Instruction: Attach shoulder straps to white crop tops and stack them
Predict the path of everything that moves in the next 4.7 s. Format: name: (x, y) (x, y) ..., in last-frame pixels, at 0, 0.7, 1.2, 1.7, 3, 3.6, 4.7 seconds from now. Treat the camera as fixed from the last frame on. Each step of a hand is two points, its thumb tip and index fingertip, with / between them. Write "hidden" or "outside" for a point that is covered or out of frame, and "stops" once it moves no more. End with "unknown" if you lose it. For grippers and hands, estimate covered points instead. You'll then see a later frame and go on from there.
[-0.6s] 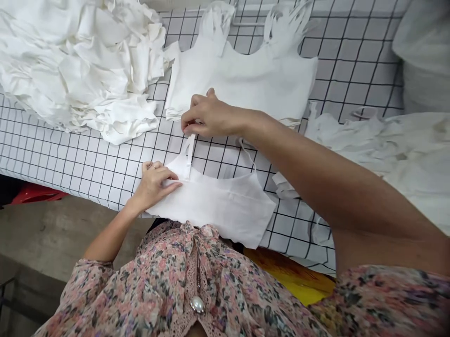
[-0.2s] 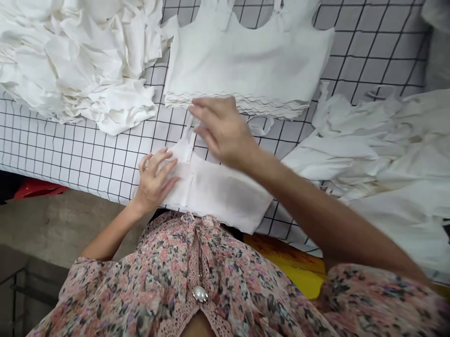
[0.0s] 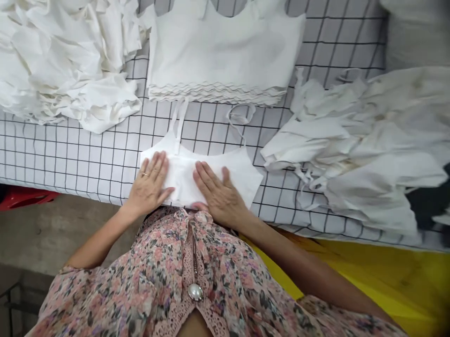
white crop top with straps: (198, 180) (194, 177) (194, 179) (200, 181) (203, 186) (207, 189) (202, 185)
left hand: (172, 189)/(168, 161) (215, 173)/(226, 157) (213, 173)/(223, 158) (281, 104)/(275, 98) (286, 100)/(278, 125) (302, 142)/(275, 147) (211, 170)/(211, 164)
right hand: (194, 200)/(199, 169) (224, 119)/(232, 120) (335, 22)/(333, 33) (344, 8)/(330, 23) (270, 138)/(257, 124) (267, 135)/(264, 142) (245, 164)/(245, 167)

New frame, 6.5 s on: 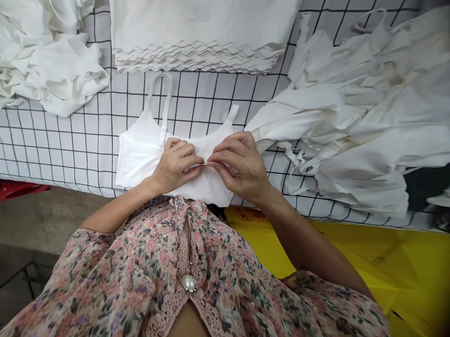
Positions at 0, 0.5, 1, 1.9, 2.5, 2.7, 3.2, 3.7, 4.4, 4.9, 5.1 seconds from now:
left hand: (201, 162)/(201, 166) (201, 162)/(201, 164) (204, 159)/(198, 157) (165, 174)/(163, 145) (147, 86)/(138, 80) (130, 63)/(125, 55) outside (321, 17)/outside unknown
right hand: (209, 161)/(207, 164) (211, 156)/(208, 169) (226, 122)/(233, 126) (181, 192)/(187, 155) (248, 84)/(234, 84) (267, 41)/(249, 40) (344, 1)/outside outside unknown

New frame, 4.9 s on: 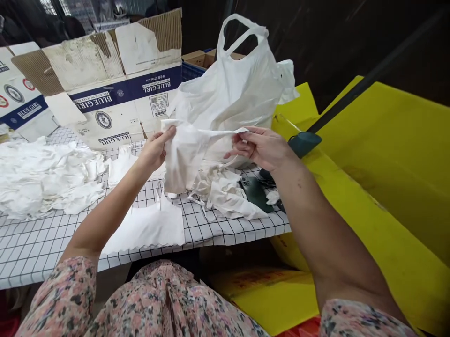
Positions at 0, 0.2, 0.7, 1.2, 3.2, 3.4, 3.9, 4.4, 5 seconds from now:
white crop top with straps: (197, 153) (187, 155) (194, 156) (200, 175) (139, 149) (152, 135) (135, 140) (145, 182) (151, 225)
left hand: (178, 124)/(174, 131) (176, 130)/(174, 130) (175, 131)/(165, 126) (165, 165)/(166, 164) (69, 138)/(82, 147) (63, 140)/(78, 145) (99, 140)/(94, 130) (107, 181)/(103, 181) (109, 240)/(117, 239)
right hand: (231, 135)/(232, 141) (223, 150)/(222, 139) (206, 156)/(207, 158) unknown

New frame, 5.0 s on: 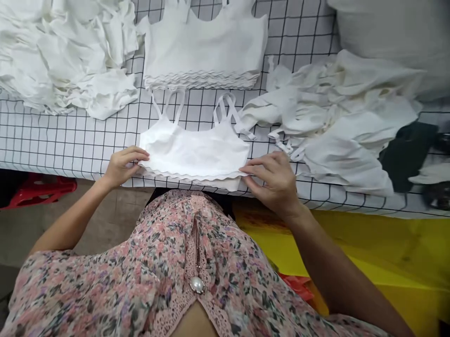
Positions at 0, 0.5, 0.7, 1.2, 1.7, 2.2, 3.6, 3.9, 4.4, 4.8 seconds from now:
white crop top with straps: (195, 153) (194, 159) (193, 160) (196, 162) (193, 163) (192, 161) (182, 160) (184, 163) (185, 159) (188, 159)
left hand: (139, 160)/(148, 161) (138, 152)/(142, 148) (148, 145)/(143, 142) (173, 165)/(172, 144) (180, 169)/(172, 142) (180, 169)/(175, 142) (155, 67)/(158, 80) (162, 83)/(160, 98) (170, 111)/(168, 122) (172, 146)/(170, 140)
right hand: (246, 168)/(242, 172) (235, 186)/(232, 167) (217, 186)/(217, 163) (205, 136)/(200, 130) (145, 91)/(154, 92) (172, 13)/outside (157, 69)/(150, 72) (162, 90)/(150, 90) (164, 115)/(161, 115) (173, 118)/(179, 124)

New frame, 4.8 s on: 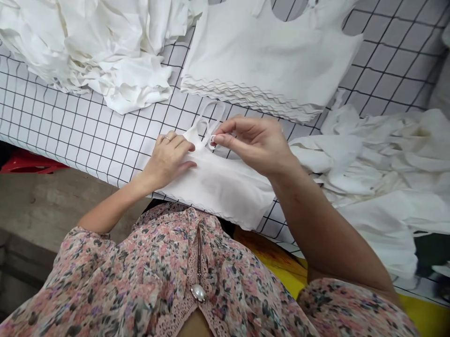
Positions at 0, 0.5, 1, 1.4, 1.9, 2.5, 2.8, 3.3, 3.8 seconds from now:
left hand: (192, 160)/(192, 152) (194, 163)/(190, 160) (196, 164)/(191, 166) (197, 164)/(191, 167) (197, 166)/(193, 167) (196, 161)/(189, 158) (185, 154)/(180, 155) (206, 125)/(205, 125) (212, 126)/(206, 128)
right hand: (209, 138)/(211, 143) (206, 156)/(208, 160) (195, 162)/(196, 165) (192, 164)/(196, 166) (200, 161)/(205, 170) (202, 127)/(211, 129) (204, 112)/(204, 112) (206, 109)/(205, 113) (206, 100)/(212, 124)

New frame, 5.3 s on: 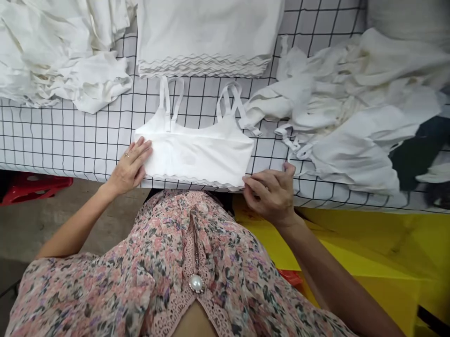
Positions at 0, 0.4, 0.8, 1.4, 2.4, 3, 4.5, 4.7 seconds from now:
left hand: (142, 167)/(154, 149) (170, 164)/(177, 143) (172, 164)/(165, 132) (204, 141)/(213, 124) (261, 71)/(258, 96) (254, 104)/(258, 109) (208, 143)/(205, 144) (212, 144)/(206, 146)
right hand: (243, 185)/(239, 185) (185, 180)/(182, 152) (246, 154)/(244, 136) (272, 72)/(262, 71) (278, 72)/(270, 83) (240, 117)/(243, 124) (219, 134)/(219, 141) (214, 137)/(215, 142)

